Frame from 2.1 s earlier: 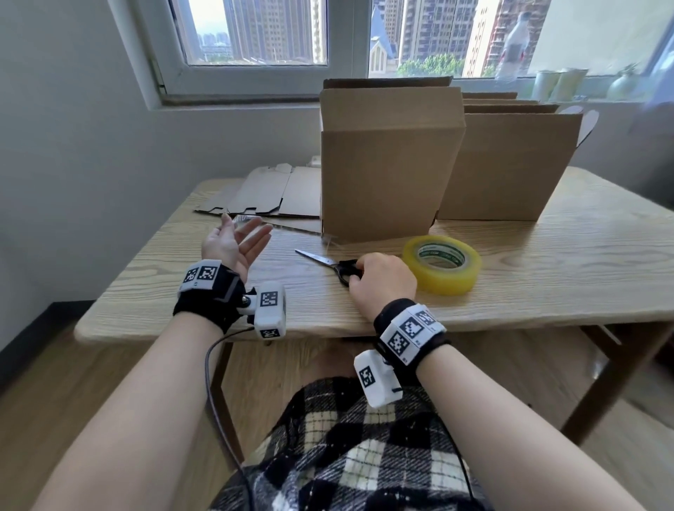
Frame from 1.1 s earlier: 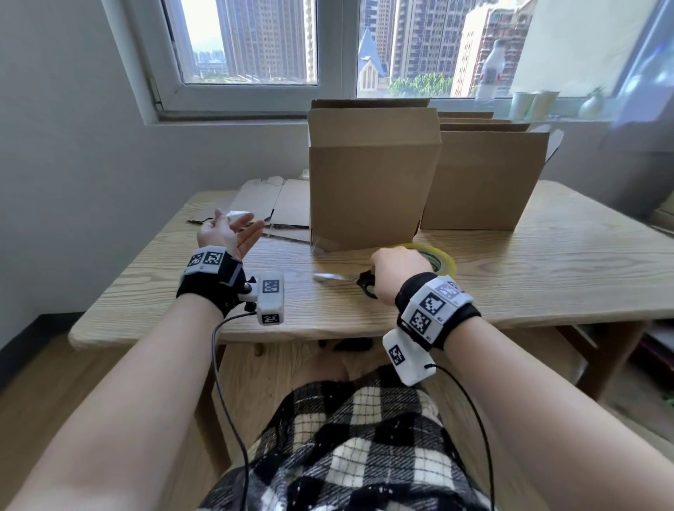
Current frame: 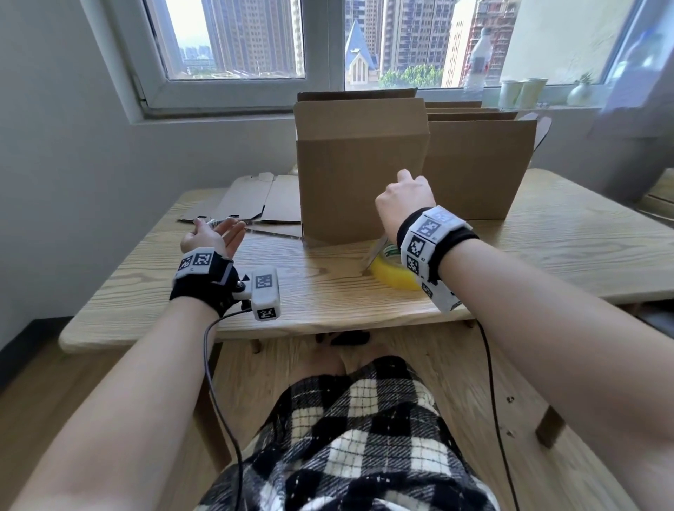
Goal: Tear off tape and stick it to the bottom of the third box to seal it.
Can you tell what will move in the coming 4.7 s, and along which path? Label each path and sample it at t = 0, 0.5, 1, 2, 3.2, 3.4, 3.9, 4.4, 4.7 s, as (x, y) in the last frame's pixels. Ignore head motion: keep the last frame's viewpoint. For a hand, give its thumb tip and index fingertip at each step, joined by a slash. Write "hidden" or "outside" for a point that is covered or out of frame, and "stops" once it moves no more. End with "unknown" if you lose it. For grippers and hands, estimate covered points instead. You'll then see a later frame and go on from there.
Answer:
black-handled scissors: (379, 248) (380, 228) (406, 246) stops
strip of clear tape: (290, 236) (288, 235) (291, 209) (297, 194) (309, 180) (317, 179) (344, 176) (375, 177) (377, 197)
left hand: (196, 219)/(220, 226) (190, 219)/(217, 222) (243, 164)/(252, 171) (267, 94)/(271, 118) (233, 120)/(250, 130) (234, 123)/(249, 133) (256, 133)/(269, 137) (281, 164)/(306, 168) (321, 180)/(313, 192)
right hand: (398, 206)/(397, 219) (403, 217)/(401, 217) (423, 245)/(427, 240) (303, 246)/(291, 266) (370, 193)/(341, 205) (388, 175)/(360, 196) (403, 199)/(401, 190) (437, 174)/(441, 175) (436, 187)/(433, 167)

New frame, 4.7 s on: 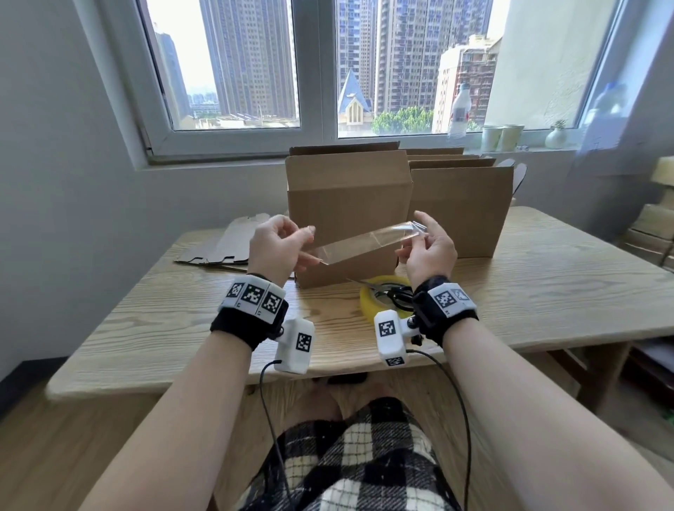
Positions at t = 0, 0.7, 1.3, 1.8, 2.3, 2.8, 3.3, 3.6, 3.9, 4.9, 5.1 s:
strip of clear tape: (363, 242) (365, 202) (341, 122) (326, 146) (328, 165) (330, 167) (330, 166) (330, 168) (331, 166) (327, 172) (327, 174)
left hand: (309, 228)/(301, 240) (315, 207)/(299, 187) (312, 129)/(287, 102) (303, 144)/(287, 122) (288, 159)/(284, 140) (306, 173)/(291, 143) (317, 174)/(300, 140) (320, 175)/(295, 140) (302, 151)/(291, 131) (293, 163)/(288, 158) (293, 166)/(286, 163)
right hand: (419, 232)/(416, 214) (420, 177)/(420, 173) (385, 116)/(400, 91) (364, 142)/(381, 132) (360, 154)/(379, 144) (364, 152)/(385, 148) (364, 157)/(388, 150) (362, 153)/(387, 148) (363, 155)/(385, 146) (373, 169)/(385, 147) (373, 170)/(385, 148)

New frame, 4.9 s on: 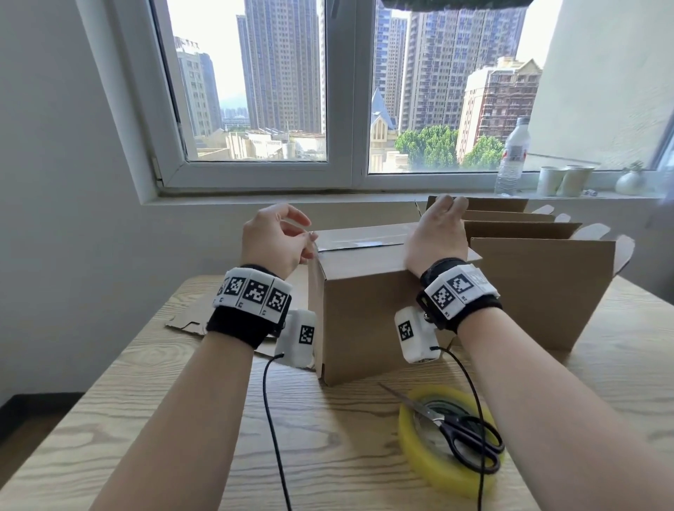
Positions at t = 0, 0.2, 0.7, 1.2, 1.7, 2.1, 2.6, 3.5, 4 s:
strip of clear tape: (360, 242) (360, 245) (361, 245) (362, 243) (380, 244) (385, 245) (393, 238) (421, 242) (415, 243)
assembled brown cardboard box: (373, 302) (372, 303) (372, 303) (372, 303) (374, 305) (373, 306) (384, 306) (392, 303) (392, 305)
left hand: (317, 233)/(310, 227) (316, 236)/(307, 231) (314, 239)/(307, 237) (308, 260)/(312, 243) (356, 242)/(340, 227) (410, 288)/(343, 225) (407, 289)/(375, 231) (420, 292)/(402, 282) (425, 293)/(405, 232)
right hand: (422, 238)/(440, 210) (422, 239)/(439, 211) (420, 237)/(440, 208) (420, 235)/(439, 208) (419, 236)/(440, 209) (419, 235)/(438, 208) (435, 211)/(439, 210) (460, 237)/(452, 226) (431, 231)/(450, 239)

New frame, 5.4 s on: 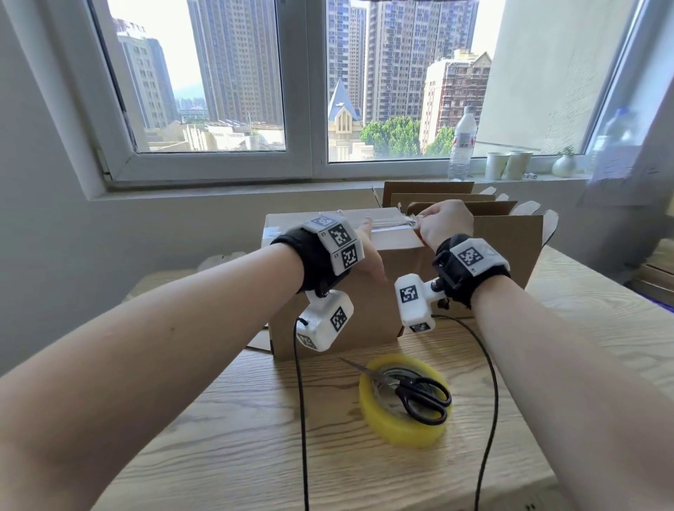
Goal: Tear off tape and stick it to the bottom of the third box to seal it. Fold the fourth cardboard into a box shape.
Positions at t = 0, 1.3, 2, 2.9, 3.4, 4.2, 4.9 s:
strip of clear tape: (374, 224) (334, 226) (348, 227) (308, 197) hidden hidden hidden
assembled brown cardboard box: (348, 287) (345, 288) (341, 286) (306, 253) (377, 149) (470, 272) (502, 278)
left hand: (385, 277)/(364, 213) (390, 279)/(389, 216) (376, 247)/(327, 216) (274, 155)/(241, 161) (314, 130)/(283, 123) (464, 295)/(408, 277) (486, 294)/(433, 244)
right hand: (421, 214)/(418, 216) (409, 204)/(419, 197) (405, 219)/(406, 204) (369, 190)/(376, 193) (502, 109)/(484, 132) (524, 323)/(557, 322) (535, 305)/(570, 300)

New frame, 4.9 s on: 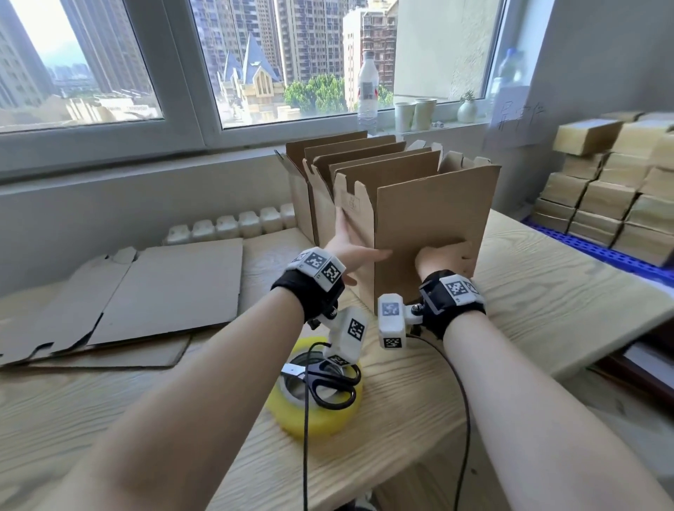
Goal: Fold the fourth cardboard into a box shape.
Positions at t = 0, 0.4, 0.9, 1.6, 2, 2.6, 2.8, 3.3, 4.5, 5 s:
assembled brown cardboard box: (419, 232) (307, 258) stops
foldable cardboard box blank: (142, 294) (142, 294) (142, 294) (134, 294) (129, 271) (116, 264) (119, 266) (99, 255) (97, 234) (108, 226)
left hand: (389, 256)/(334, 209) (350, 248)/(319, 219) (130, 256)/(132, 262) (86, 305)/(43, 322) (83, 278)/(47, 287) (33, 263)/(82, 273) (35, 261)/(85, 271) (59, 272)/(23, 273) (38, 270)/(21, 232) (87, 269)/(61, 234)
right hand: (440, 258)/(472, 247) (395, 213)/(442, 194) (187, 220)/(233, 193) (213, 283)/(243, 278) (217, 262)/(224, 250) (197, 241)/(205, 229) (195, 240)/(209, 230) (183, 226)/(185, 229) (145, 274)/(170, 229) (187, 259)/(169, 259)

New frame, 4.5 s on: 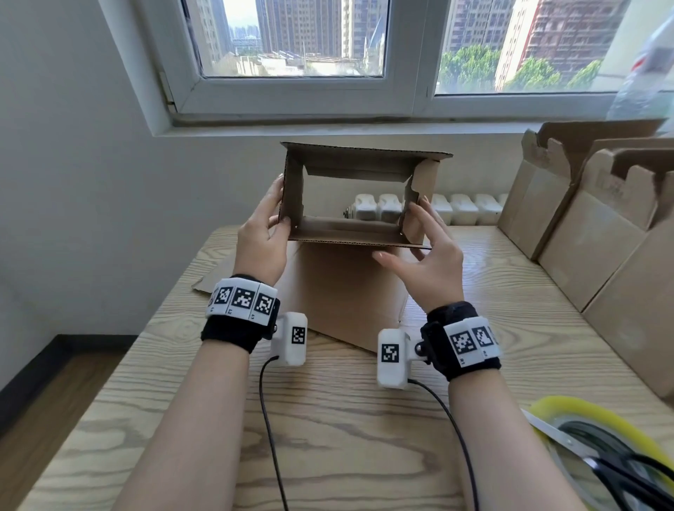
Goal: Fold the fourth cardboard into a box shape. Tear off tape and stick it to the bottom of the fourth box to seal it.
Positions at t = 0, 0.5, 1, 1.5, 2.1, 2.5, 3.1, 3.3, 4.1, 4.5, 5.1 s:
yellowish tape roll: (600, 453) (600, 453) (600, 453) (600, 453) (600, 453) (600, 453) (600, 453) (600, 453) (600, 453) (600, 453) (609, 489)
foldable cardboard box blank: (358, 198) (378, 193) (385, 186) (370, 191) (361, 187) (349, 201) (356, 211) (357, 212) (368, 236) (371, 240) (371, 240)
left hand: (286, 221)/(282, 179) (336, 233)/(315, 189) (330, 232)/(324, 225) (317, 237)/(304, 236) (308, 206)/(299, 213) (310, 206)/(250, 172) (311, 216)/(273, 177) (310, 213)/(271, 182) (319, 272)/(288, 247) (385, 263)/(348, 216) (595, 423)/(559, 381)
right hand: (379, 251)/(411, 206) (424, 246)/(413, 242) (439, 229)/(430, 229) (413, 248)/(417, 240) (403, 223)/(413, 211) (395, 220)/(459, 161) (403, 231)/(430, 193) (400, 230)/(428, 194) (428, 268)/(437, 246) (478, 225)/(502, 211) outside

